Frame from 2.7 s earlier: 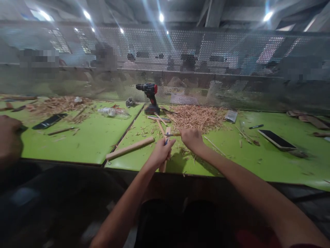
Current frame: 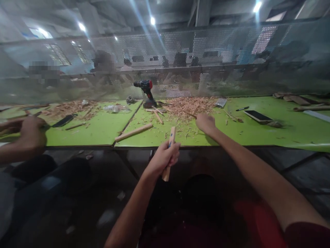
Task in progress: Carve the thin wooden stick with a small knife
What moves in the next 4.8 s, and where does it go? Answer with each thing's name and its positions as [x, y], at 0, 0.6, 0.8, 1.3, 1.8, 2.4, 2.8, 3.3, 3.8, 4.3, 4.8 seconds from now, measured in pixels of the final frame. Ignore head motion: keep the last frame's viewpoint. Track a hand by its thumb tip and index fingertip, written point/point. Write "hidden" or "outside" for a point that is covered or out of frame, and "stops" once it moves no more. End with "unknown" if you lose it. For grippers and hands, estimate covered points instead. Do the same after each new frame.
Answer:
flat wooden stick with blue marks: [170, 154] [170, 154] [170, 155] [164, 142] [172, 141] [180, 138] [172, 135] [175, 133] [170, 135] [175, 135] [174, 137]
small carving knife: [193, 116] [177, 137] [180, 131] [195, 138] [206, 129] [190, 109] [173, 150] [177, 149] [174, 141] [195, 119] [178, 144]
left hand: [184, 142]/[174, 149] [185, 142]/[174, 149] [185, 143]/[174, 151] [159, 127]/[163, 138] [170, 142]/[167, 139] [190, 155]/[179, 162] [189, 150]/[177, 156] [191, 149]/[178, 157] [183, 143]/[171, 153] [184, 149]/[173, 159] [184, 148]/[173, 158]
right hand: [196, 120]/[198, 122] [183, 132]/[185, 136] [188, 126]/[189, 130] [183, 138]/[188, 150] [187, 133]/[190, 137] [184, 109]/[183, 117] [182, 143]/[183, 148] [183, 143]/[186, 148] [184, 137]/[181, 141] [193, 123]/[195, 127] [182, 133]/[185, 140]

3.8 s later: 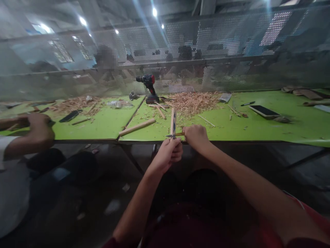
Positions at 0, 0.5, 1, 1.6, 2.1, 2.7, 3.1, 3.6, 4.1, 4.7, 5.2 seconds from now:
flat wooden stick with blue marks: [173, 129] [178, 129] [177, 131] [171, 130] [163, 126] [166, 127] [174, 130] [181, 130] [182, 131] [182, 134] [183, 153]
small carving knife: [177, 135] [199, 113] [181, 138] [177, 126] [168, 121] [172, 118] [208, 102] [185, 129] [207, 111] [186, 133] [183, 133]
left hand: [186, 137]/[174, 146] [187, 142]/[176, 152] [187, 141]/[176, 151] [182, 138]/[171, 145] [171, 132]/[163, 137] [171, 133]/[164, 138] [182, 145]/[173, 150] [190, 141]/[180, 150] [192, 147]/[181, 154] [194, 147]/[189, 141] [194, 147]/[186, 147]
right hand: [187, 131]/[184, 135] [197, 117]/[198, 122] [185, 127]/[188, 134] [180, 117]/[184, 123] [171, 110]/[176, 115] [174, 109]/[178, 112] [209, 100]/[209, 105] [191, 119]/[193, 125] [206, 111]/[205, 114] [187, 134]/[186, 137] [189, 132]/[188, 136]

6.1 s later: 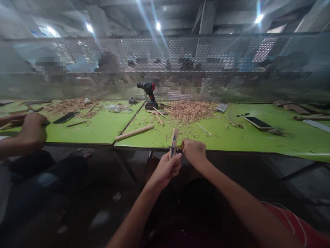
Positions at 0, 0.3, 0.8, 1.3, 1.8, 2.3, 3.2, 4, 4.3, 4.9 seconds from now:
small carving knife: [177, 147] [177, 144] [177, 140] [186, 128] [179, 144] [182, 138] [179, 143] [201, 120] [178, 140] [205, 117]
left hand: [185, 154]/[174, 159] [184, 150]/[173, 157] [183, 147]/[172, 153] [182, 148]/[171, 155] [186, 153]/[175, 160] [188, 156]/[176, 161] [188, 159]/[174, 164] [182, 161]/[169, 168] [187, 161]/[174, 168] [183, 162]/[172, 169]
right hand: [186, 144]/[184, 147] [186, 139]/[185, 142] [184, 136]/[183, 137] [190, 125]/[191, 127] [183, 143]/[185, 143] [189, 131]/[191, 136] [191, 137]/[189, 140] [203, 120]/[207, 123] [187, 136]/[187, 140] [204, 119]/[205, 123]

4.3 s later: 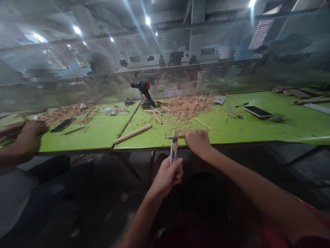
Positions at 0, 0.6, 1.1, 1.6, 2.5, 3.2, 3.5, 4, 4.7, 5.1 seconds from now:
flat wooden stick with blue marks: [174, 150] [170, 150] [165, 115] [173, 110] [172, 113] [171, 117] [171, 117] [167, 109] stops
small carving knife: [177, 137] [203, 111] [192, 103] [187, 105] [188, 115] [187, 111] [189, 104] [187, 105] [184, 107] [186, 108]
left hand: [186, 158]/[175, 166] [183, 160]/[172, 167] [177, 123]/[173, 121] [177, 108]/[175, 109] [172, 107]/[166, 103] [168, 113]/[166, 111] [172, 113]/[173, 112] [181, 118]/[182, 119] [179, 118]/[182, 118] [178, 116]/[179, 117]
right hand: [186, 132]/[186, 136] [202, 113]/[203, 118] [191, 108]/[194, 109] [186, 111]/[186, 110] [188, 119]/[185, 119] [187, 117]/[188, 117] [186, 111]/[189, 111] [183, 111]/[186, 111] [181, 112]/[182, 113] [183, 110]/[186, 112]

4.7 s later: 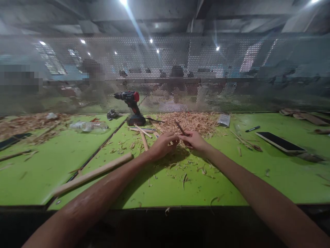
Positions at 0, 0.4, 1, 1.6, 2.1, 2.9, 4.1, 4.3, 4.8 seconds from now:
small carving knife: [181, 130] [184, 130] [181, 129] [177, 132] [176, 134] [176, 134] [185, 128] [184, 126] [179, 129]
left hand: [174, 142]/[178, 144] [172, 140]/[174, 142] [169, 135]/[171, 135] [168, 134]/[169, 135] [169, 135]/[169, 136] [169, 136]/[169, 137] [175, 138]/[176, 139] [176, 137]/[176, 138] [175, 137]/[173, 139]
right hand: [177, 136]/[179, 137] [179, 134]/[184, 136] [179, 136]/[183, 137] [176, 141]/[180, 141] [175, 144]/[180, 144] [174, 144]/[178, 144] [178, 136]/[182, 133] [177, 135]/[181, 133] [175, 139]/[178, 137]

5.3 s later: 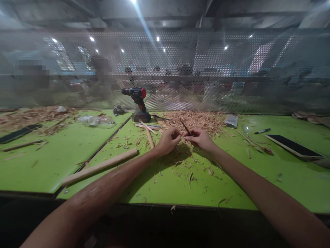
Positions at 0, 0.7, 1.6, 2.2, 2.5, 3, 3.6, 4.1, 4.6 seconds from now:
small carving knife: [186, 127] [188, 130] [185, 134] [186, 133] [189, 129] [186, 132] [186, 130] stops

